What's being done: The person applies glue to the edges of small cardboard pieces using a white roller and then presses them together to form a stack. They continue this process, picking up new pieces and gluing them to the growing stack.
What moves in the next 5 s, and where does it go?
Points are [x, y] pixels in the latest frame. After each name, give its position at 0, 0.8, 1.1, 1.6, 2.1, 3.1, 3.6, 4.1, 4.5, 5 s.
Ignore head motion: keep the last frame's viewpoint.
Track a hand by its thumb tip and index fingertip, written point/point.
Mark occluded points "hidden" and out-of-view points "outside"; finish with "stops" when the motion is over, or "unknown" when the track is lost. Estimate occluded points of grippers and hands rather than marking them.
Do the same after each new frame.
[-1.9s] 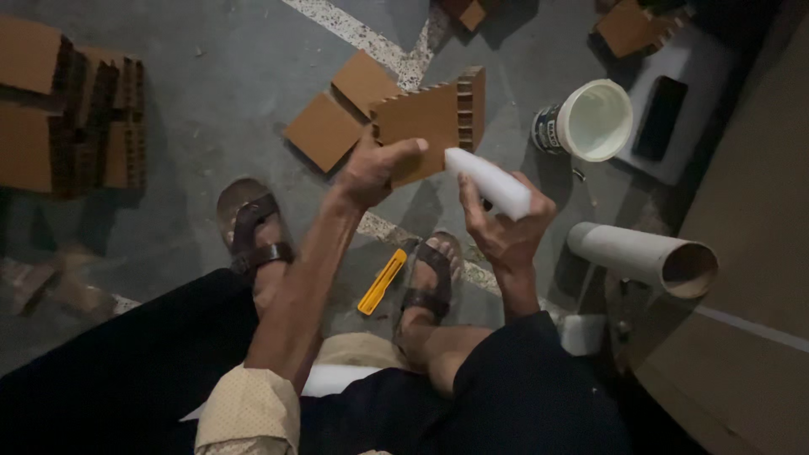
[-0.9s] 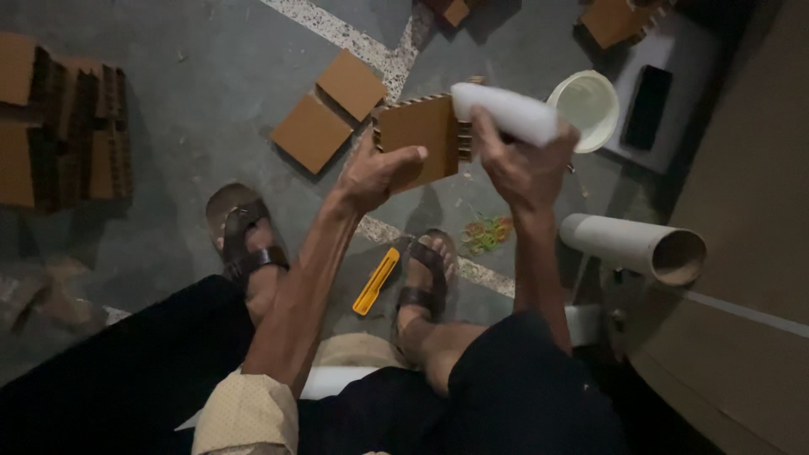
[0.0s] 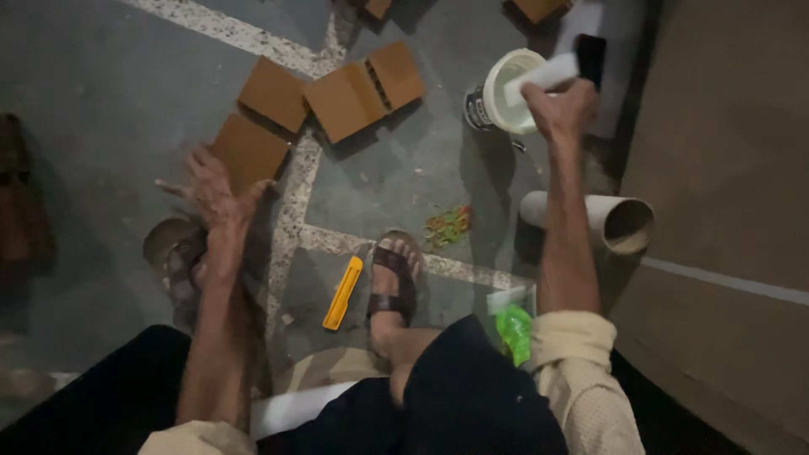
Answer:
white foam block: [541, 78] [542, 99] [540, 151] [416, 163] [434, 170] [393, 121] [434, 130] [435, 177] [508, 133] [498, 142]
folded honeycomb cardboard piece: [260, 123] [188, 82] [300, 107] [343, 144] [342, 152] [351, 153] [353, 141] [276, 74] [241, 66] [241, 66]
left hand: [272, 181]/[202, 149] [153, 128]/[176, 102] [263, 144]/[270, 124] [324, 179]/[331, 151] [320, 178]/[328, 152] [344, 163]/[338, 131] [342, 157]/[313, 134] [240, 103]/[206, 104] outside outside
right hand: [528, 89]/[546, 82] [539, 101]/[545, 108] [528, 160]/[528, 153] [393, 163]/[433, 136] [414, 177]/[428, 164] [368, 120]/[395, 107] [405, 135]/[436, 119] [418, 186]/[434, 176] [487, 138]/[519, 106] [477, 146]/[507, 124]

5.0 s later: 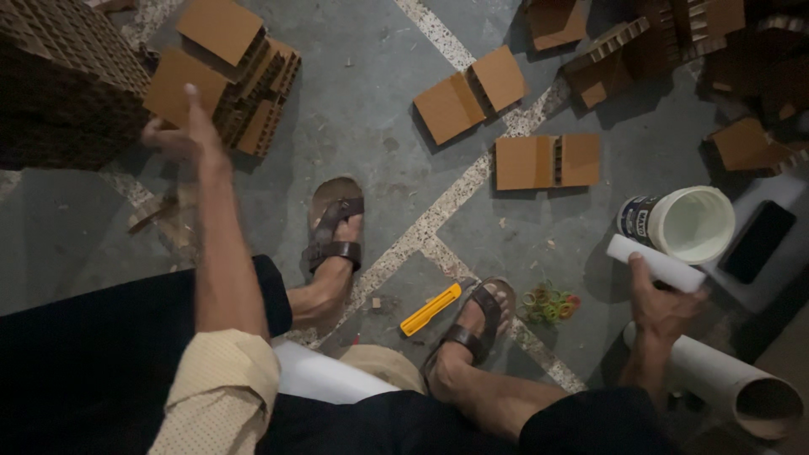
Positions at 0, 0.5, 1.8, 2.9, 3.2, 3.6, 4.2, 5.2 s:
white foam block: [656, 264] [670, 268] [735, 238] [586, 253] [590, 258] [599, 227] [612, 203] [582, 257]
folded honeycomb cardboard piece: [202, 61] [221, 58] [418, 124] [506, 202] [516, 216] [504, 216] [502, 214] [518, 213]
left hand: [193, 92]/[162, 117] [218, 84]/[179, 131] [357, 125]/[351, 112] [486, 228]/[503, 208] [494, 236]/[516, 209] [485, 233]/[502, 211] [482, 229]/[501, 205] [516, 235]/[523, 214]
right hand: [634, 257]/[673, 253] [649, 261]/[679, 257] [722, 236]/[742, 238] [564, 261]/[583, 256] [571, 259]/[616, 257] [581, 235]/[600, 228] [598, 223]/[612, 215] [564, 249]/[588, 242]

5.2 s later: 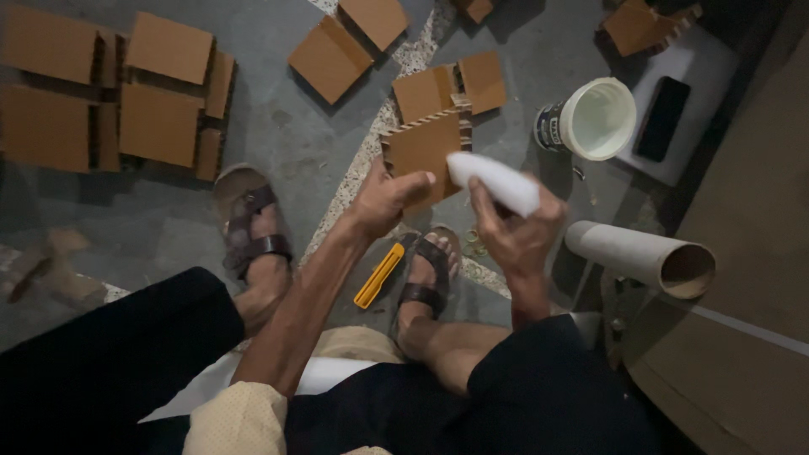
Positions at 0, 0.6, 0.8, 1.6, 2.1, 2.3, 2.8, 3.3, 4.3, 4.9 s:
white foam block: [494, 183] [493, 200] [521, 185] [514, 141] [579, 215] [637, 164] [595, 108] [652, 113] [639, 115] [533, 160]
folded honeycomb cardboard piece: [427, 154] [427, 151] [426, 154] [431, 155] [448, 146] stops
folded honeycomb cardboard piece: [47, 88] [47, 88] [47, 88] [47, 88] [47, 88] [47, 88] [47, 88] [47, 88] outside [445, 117]
left hand: [429, 178]/[433, 154] [426, 173]/[423, 151] [424, 175]/[431, 157] [429, 180]/[431, 153] [373, 140]/[310, 116] [205, 132]/[119, 102] [127, 154]/[67, 154] unknown
right hand: [476, 180]/[497, 166] [477, 205]/[489, 192] [497, 193]/[520, 181] [494, 146]/[510, 139] [560, 209]/[581, 211] [613, 161]/[628, 162] [586, 122]/[607, 115] [647, 116]/[647, 118] [636, 130]/[628, 132] [517, 177]/[526, 169]

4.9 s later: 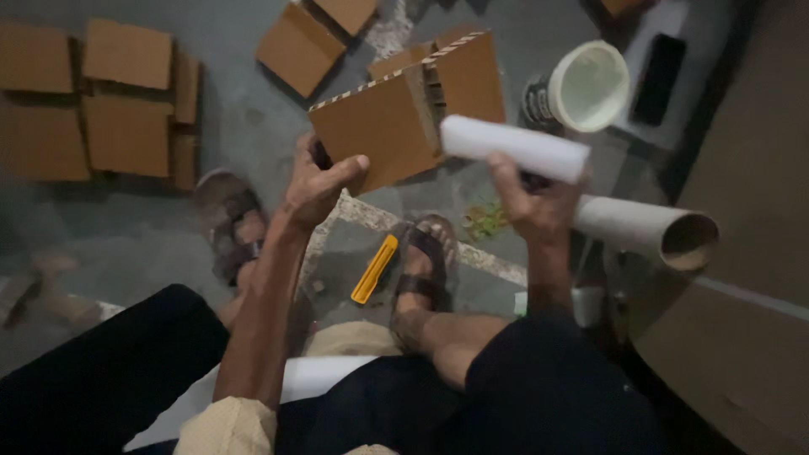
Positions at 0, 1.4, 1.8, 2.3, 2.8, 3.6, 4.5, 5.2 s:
white foam block: [514, 148] [495, 205] [527, 217] [476, 168] [479, 177] [495, 194] [489, 219] [646, 137]
folded honeycomb cardboard piece: [411, 111] [423, 156] [415, 135] [408, 145] [407, 144] [405, 142] outside [215, 9]
left hand: [362, 161]/[368, 136] [393, 189]/[403, 161] [394, 169]/[397, 142] [415, 175]/[408, 155] [414, 177]/[403, 159] [408, 168]/[402, 151] [177, 32]/[74, 24] [143, 145]/[68, 153]
right hand: [501, 166]/[508, 158] [474, 212]/[496, 198] [499, 215]/[522, 208] [458, 166]/[485, 153] [462, 182]/[482, 167] [476, 195]/[495, 177] [475, 224]/[498, 221] [626, 133]/[637, 130]

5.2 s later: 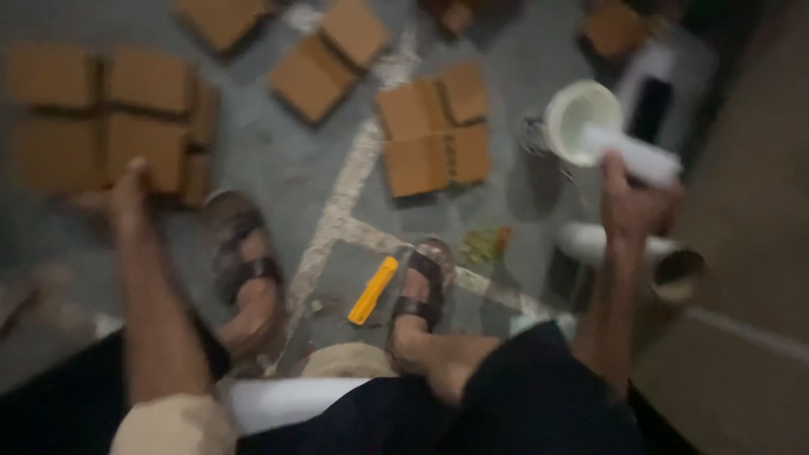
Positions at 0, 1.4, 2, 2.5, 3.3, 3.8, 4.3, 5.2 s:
white foam block: [629, 154] [606, 145] [512, 182] [481, 212] [484, 224] [483, 223] [481, 151] [488, 188]
folded honeycomb cardboard piece: [147, 116] [146, 117] [331, 120] [406, 161] [393, 163] [400, 159] [408, 176] [408, 164]
left hand: [141, 161]/[66, 168] [194, 165]/[89, 176] [290, 148]/[293, 132] [378, 192]/[391, 162] [367, 192]/[378, 167] [392, 183]/[399, 157] [412, 193]/[406, 174] [402, 183]/[399, 171]
right hand: [610, 150]/[621, 148] [610, 143]/[609, 153] [517, 193]/[529, 178] [453, 212]/[465, 210] [461, 230]/[471, 224] [454, 227]/[463, 225] [454, 152]/[484, 145] [464, 202]/[481, 183]

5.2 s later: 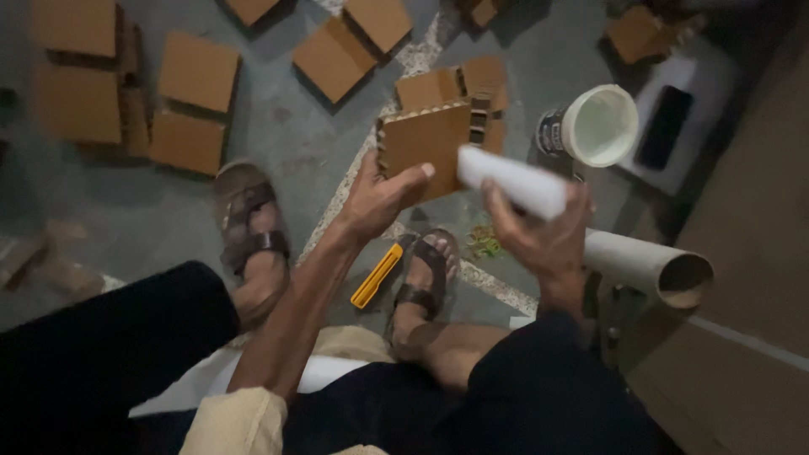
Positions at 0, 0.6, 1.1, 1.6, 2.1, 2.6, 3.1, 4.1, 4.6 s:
white foam block: [513, 181] [494, 192] [489, 226] [500, 202] [602, 194] [637, 124] [667, 130] [524, 192] [527, 188]
folded honeycomb cardboard piece: [430, 152] [427, 139] outside outside stops
folded honeycomb cardboard piece: [193, 104] [193, 104] [193, 104] [193, 104] [220, 83] [177, 126] [284, 20] [450, 168] [445, 172]
left hand: [427, 168]/[424, 156] [418, 156]/[424, 142] outside [213, 138]/[138, 135] [230, 63]/[217, 23] [224, 63]/[218, 46] [287, 101]/[290, 82] [421, 191]/[438, 162] [415, 195]/[432, 167]
right hand: [487, 193]/[507, 175] [472, 205]/[495, 186] [469, 232]/[484, 228] [484, 207]/[501, 201] [579, 191]/[601, 184] [625, 136]/[639, 132] [649, 133]/[643, 134] [495, 194]/[509, 181] [501, 195]/[511, 187]

